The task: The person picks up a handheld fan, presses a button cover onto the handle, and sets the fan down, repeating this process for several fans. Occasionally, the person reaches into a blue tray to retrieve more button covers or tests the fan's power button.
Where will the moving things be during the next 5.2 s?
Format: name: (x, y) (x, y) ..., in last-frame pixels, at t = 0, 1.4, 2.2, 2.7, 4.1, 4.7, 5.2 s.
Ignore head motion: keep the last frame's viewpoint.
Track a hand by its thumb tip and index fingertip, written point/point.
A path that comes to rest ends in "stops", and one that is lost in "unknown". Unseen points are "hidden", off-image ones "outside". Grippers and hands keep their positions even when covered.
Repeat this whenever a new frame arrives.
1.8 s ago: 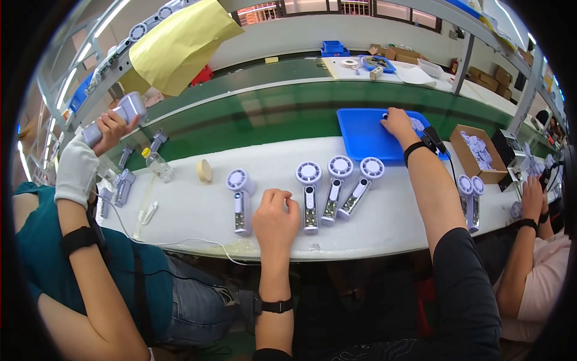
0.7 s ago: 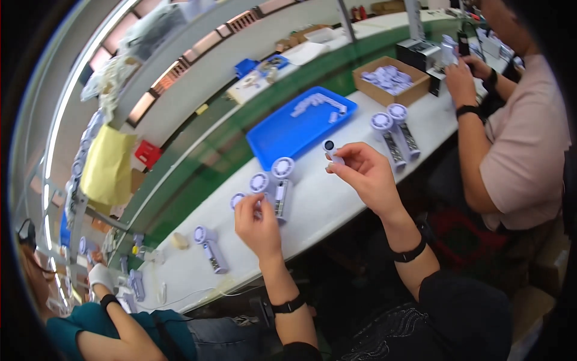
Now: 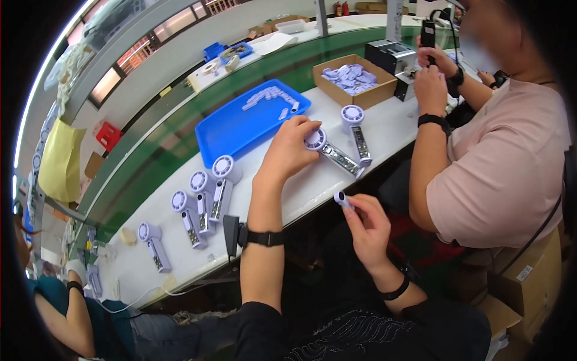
lavender handheld fan: (332, 153) (259, 209) (263, 207) (264, 207) (269, 206) (263, 220) (244, 266)
small lavender button cover: (343, 200) (272, 201) (272, 200) (274, 200) (274, 199) (279, 218) (269, 270)
left hand: (313, 153)/(318, 126) (265, 210)/(263, 199) (263, 209)/(263, 199) (266, 209)/(264, 199) (267, 216)/(268, 203) (247, 231)/(237, 221) (253, 265)/(269, 237)
right hand: (349, 209)/(350, 197) (287, 203)/(277, 196) (286, 205)/(279, 194) (287, 203)/(281, 194) (287, 214)/(281, 195) (295, 227)/(287, 214) (272, 277)/(270, 258)

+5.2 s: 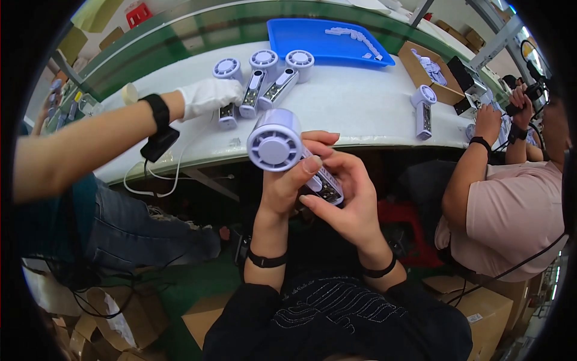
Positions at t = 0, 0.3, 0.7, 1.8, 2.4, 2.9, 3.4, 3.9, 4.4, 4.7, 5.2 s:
lavender handheld fan: (294, 160) (302, 164) (311, 164) (328, 137) (311, 152) (310, 156) (305, 147) (304, 147) (321, 140) (315, 148) (235, 132)
small lavender button cover: (312, 180) hidden hidden (329, 160) (319, 185) (318, 185) (311, 174) (308, 177) (322, 166) (314, 181) (235, 158)
left hand: (306, 163)/(324, 146) (316, 181)/(337, 159) (329, 182)/(342, 159) (340, 186)/(342, 136) (324, 167)/(334, 151) (322, 165)/(333, 153) (285, 175)/(333, 131) (300, 220)/(320, 128) (336, 196)/(342, 137) (310, 171)/(333, 143) (204, 138)/(259, 117)
right hand: (309, 190)/(322, 166) (302, 202)/(307, 182) (303, 205)/(303, 189) (304, 178)/(312, 168) (308, 203)/(312, 184) (305, 200)/(310, 190) (296, 189)/(306, 170) (283, 188)/(289, 169) (298, 180)/(304, 166) (301, 202)/(306, 173) (353, 49)/(368, 46)

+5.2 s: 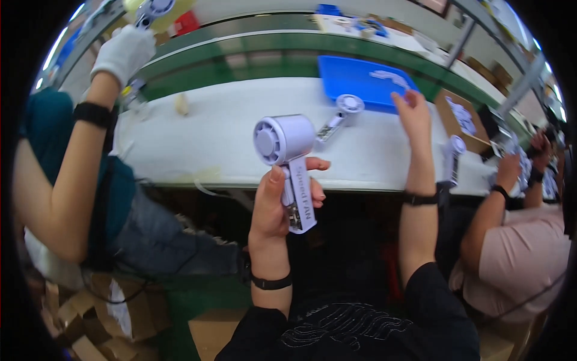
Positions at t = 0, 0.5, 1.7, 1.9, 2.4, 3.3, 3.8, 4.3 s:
lavender handheld fan: (292, 169) (257, 152) (257, 127) stops
lavender handheld fan: (453, 159) (453, 159) (453, 159) (449, 160) (399, 147) (363, 151) stops
lavender handheld fan: (338, 118) (338, 118) (338, 118) (338, 118) (338, 118) (334, 115) (213, 121) (228, 120)
small lavender button cover: (287, 190) (259, 183) (256, 129) stops
small lavender button cover: hidden hidden (456, 168) (461, 199) (431, 164) hidden hidden (373, 142)
left hand: (266, 170)/(313, 157) (236, 160)/(278, 142) (415, 145)/(423, 131) (440, 154)/(455, 139) (394, 156)/(386, 126) (327, 130)/(319, 113) (214, 129)/(197, 123) (363, 161)/(363, 135)
right hand: (394, 96)/(408, 94) (387, 100)/(386, 92) (456, 179)/(459, 169) (459, 213)/(465, 203) (437, 174)/(442, 167) (402, 158)/(392, 144) (398, 150)/(394, 138) (384, 150)/(385, 140)

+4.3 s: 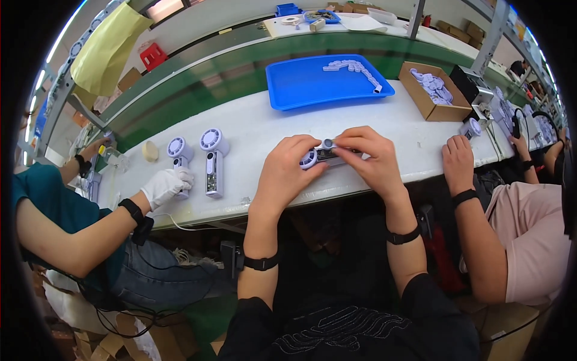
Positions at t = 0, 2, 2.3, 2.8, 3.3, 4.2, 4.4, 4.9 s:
lavender handheld fan: (323, 157) (330, 136) (337, 126) (330, 132) (331, 140) (332, 141) (335, 140) (340, 147)
left hand: (323, 166)/(316, 140) (324, 152)/(322, 143) (325, 150)/(325, 142) (322, 151)/(321, 143) (326, 155)/(325, 148) (330, 154)/(326, 150) (331, 155)/(329, 151) (334, 157)/(331, 154)
right hand: (343, 150)/(342, 138) (338, 118)/(332, 112) (346, 108)/(340, 101) (342, 127)/(334, 118) (342, 130)/(334, 124) (349, 134)/(340, 126) (353, 134)/(345, 126) (354, 139)/(345, 132)

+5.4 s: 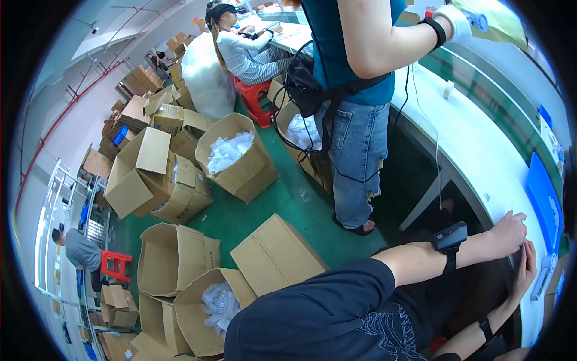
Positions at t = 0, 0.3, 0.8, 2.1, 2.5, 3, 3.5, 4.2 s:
lavender handheld fan: (520, 245) (520, 249) (520, 244) (495, 226) (499, 230) (524, 234) (529, 234) (503, 236)
left hand: (516, 244)/(515, 242) (516, 246)/(519, 239) (523, 245)/(526, 222) (507, 242)/(506, 235) (504, 249)/(502, 237) (501, 277)/(521, 240) (507, 275)/(521, 246) (499, 265)/(501, 252)
right hand: (524, 254)/(526, 244) (520, 253)/(528, 241) (517, 256)/(528, 246) (482, 252)/(485, 234) (476, 252)/(485, 231) (498, 243)/(503, 230) (505, 241)/(512, 226) (487, 255)/(493, 237)

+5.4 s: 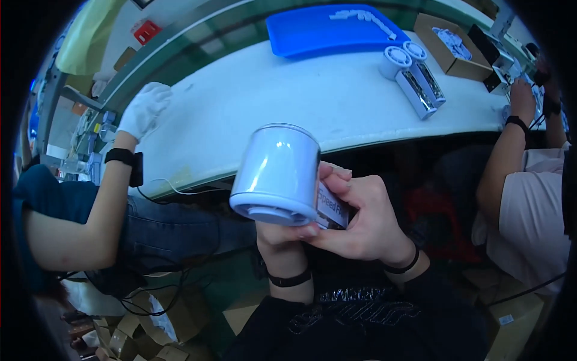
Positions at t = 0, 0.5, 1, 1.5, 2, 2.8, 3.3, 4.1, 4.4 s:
lavender handheld fan: (293, 185) (286, 191) (287, 171) (289, 145) (232, 90) (224, 80) stops
small lavender button cover: (316, 225) (307, 224) (301, 201) (299, 190) (267, 140) (230, 82) stops
left hand: (308, 233)/(325, 159) (306, 230)/(324, 163) (304, 201)/(321, 160) (294, 163)/(322, 135) (247, 84)/(228, 82) (220, 94)/(217, 100) (215, 96)/(219, 103) (224, 90)/(227, 99) (226, 89)/(227, 100)
right hand: (305, 233)/(312, 198) (308, 231)/(314, 197) (305, 225)/(306, 192) (298, 207)/(308, 181) (459, 89)/(463, 59) (431, 116)/(419, 106) (464, 43)/(467, 49) (332, 1)/outside (343, 25)/(333, 20)

